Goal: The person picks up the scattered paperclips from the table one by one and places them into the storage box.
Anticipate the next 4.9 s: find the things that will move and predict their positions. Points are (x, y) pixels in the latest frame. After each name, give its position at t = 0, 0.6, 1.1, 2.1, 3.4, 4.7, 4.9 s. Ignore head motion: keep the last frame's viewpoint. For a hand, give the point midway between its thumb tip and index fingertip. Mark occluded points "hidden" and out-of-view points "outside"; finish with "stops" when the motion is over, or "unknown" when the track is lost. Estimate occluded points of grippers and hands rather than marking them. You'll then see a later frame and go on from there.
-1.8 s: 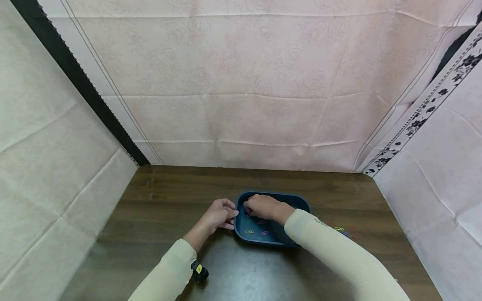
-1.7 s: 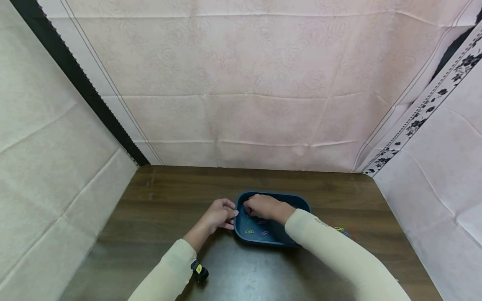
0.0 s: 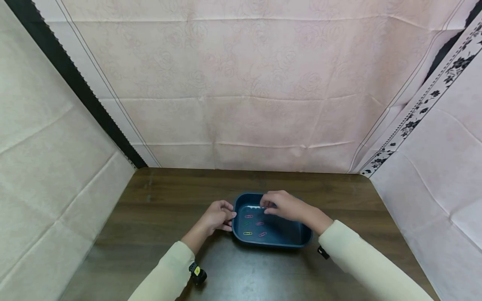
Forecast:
right hand: (260, 210) (276, 208) (292, 208) (319, 209) (345, 226) (349, 229) (349, 229)

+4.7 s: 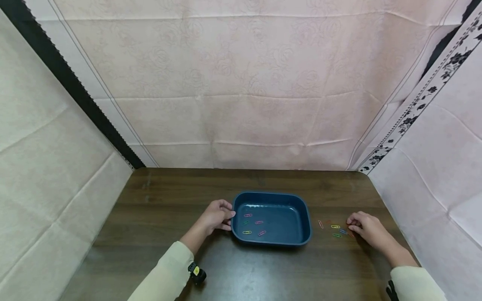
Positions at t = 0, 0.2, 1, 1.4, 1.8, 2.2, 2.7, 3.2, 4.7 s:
red paperclip: (349, 225) (348, 225) (349, 225) (349, 225) (346, 222) (341, 219) (331, 213) (322, 208) (286, 205)
right hand: (347, 227) (348, 227) (348, 226) (348, 226) (345, 222) (341, 218) (330, 213) (321, 208) (284, 206)

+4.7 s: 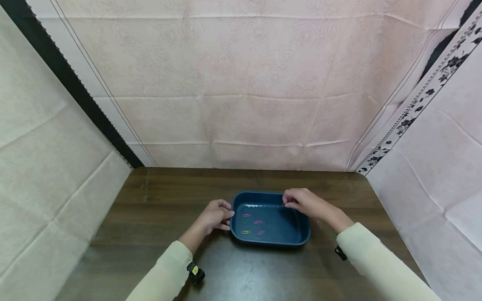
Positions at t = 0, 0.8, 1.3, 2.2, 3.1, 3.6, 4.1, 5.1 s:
red paperclip: (285, 205) (269, 207) (262, 208) (258, 214) stops
right hand: (283, 206) (268, 208) (261, 209) (257, 216) (256, 216) (257, 216) (258, 214) (265, 211)

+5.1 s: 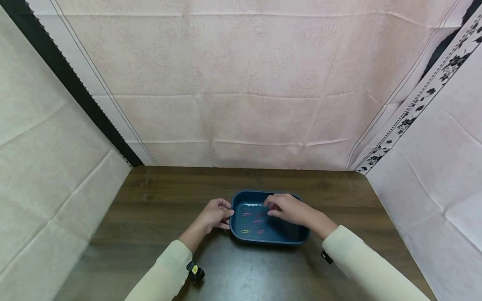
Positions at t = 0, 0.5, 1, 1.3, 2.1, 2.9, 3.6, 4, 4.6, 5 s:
right hand: (265, 210) (273, 208) (288, 204) (295, 204) (312, 207) (323, 216) (322, 220) stops

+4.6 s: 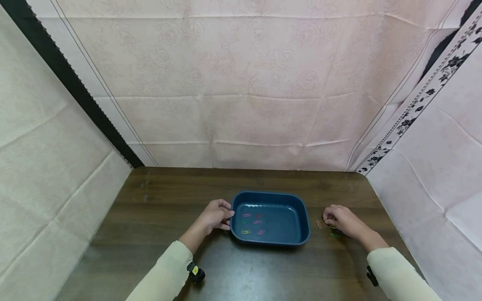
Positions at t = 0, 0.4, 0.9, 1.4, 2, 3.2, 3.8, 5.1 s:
red paperclip: (325, 222) (324, 221) (321, 216) (314, 209) (303, 206) (281, 216) (274, 222) (272, 232)
right hand: (323, 221) (322, 220) (321, 215) (313, 209) (302, 206) (280, 216) (273, 222) (269, 233)

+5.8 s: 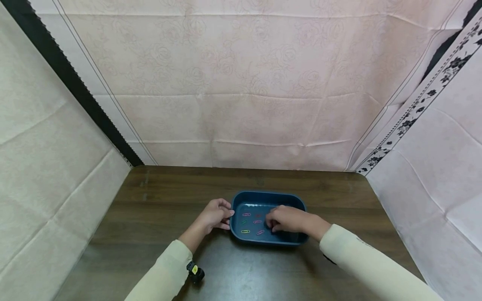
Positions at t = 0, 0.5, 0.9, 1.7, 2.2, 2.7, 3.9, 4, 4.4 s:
right hand: (269, 230) (272, 227) (276, 222) (298, 213) (310, 211) (318, 215) (331, 227) stops

